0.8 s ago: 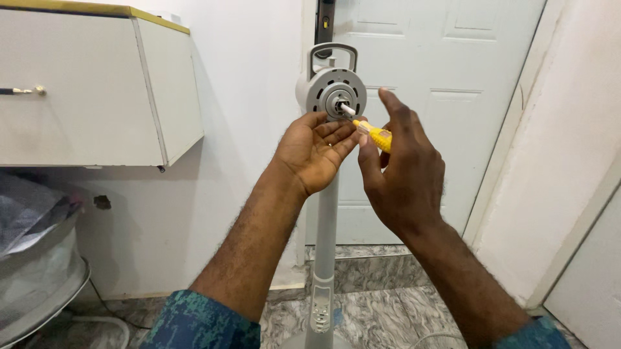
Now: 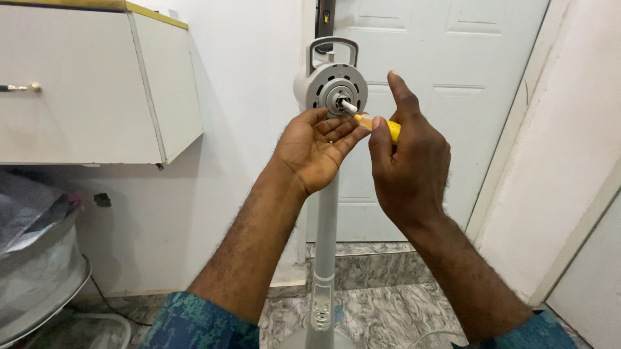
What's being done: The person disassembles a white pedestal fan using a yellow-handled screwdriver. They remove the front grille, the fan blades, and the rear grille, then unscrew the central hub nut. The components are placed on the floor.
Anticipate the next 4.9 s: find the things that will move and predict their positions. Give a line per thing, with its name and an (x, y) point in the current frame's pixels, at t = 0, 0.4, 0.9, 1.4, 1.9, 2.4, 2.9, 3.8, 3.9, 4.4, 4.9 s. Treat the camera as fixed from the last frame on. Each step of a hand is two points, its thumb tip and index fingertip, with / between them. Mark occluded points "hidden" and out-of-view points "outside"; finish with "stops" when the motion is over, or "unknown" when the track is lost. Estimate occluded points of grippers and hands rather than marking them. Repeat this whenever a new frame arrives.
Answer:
yellow-handled screwdriver: (376, 125) (375, 126) (374, 128) (378, 133) (381, 131) (402, 118) (415, 140) (385, 187) (370, 189) (364, 179) (401, 134)
left hand: (324, 110)/(350, 112) (322, 112)/(349, 116) (325, 112)/(350, 114) (326, 113)/(352, 114) (324, 119)/(348, 119) (326, 95)/(350, 104) (339, 131)/(350, 135) (332, 119)/(322, 142) (339, 123)/(323, 148) (333, 108)/(345, 143) (353, 113)/(371, 137)
right hand: (379, 121)/(396, 74) (376, 131)/(403, 64) (367, 129)/(398, 73) (379, 138)/(404, 83) (383, 141)/(392, 94) (407, 127)/(406, 103) (425, 143)/(419, 130) (366, 195)/(367, 196) (355, 188)/(351, 186) (348, 176)/(347, 178) (371, 129)/(366, 138)

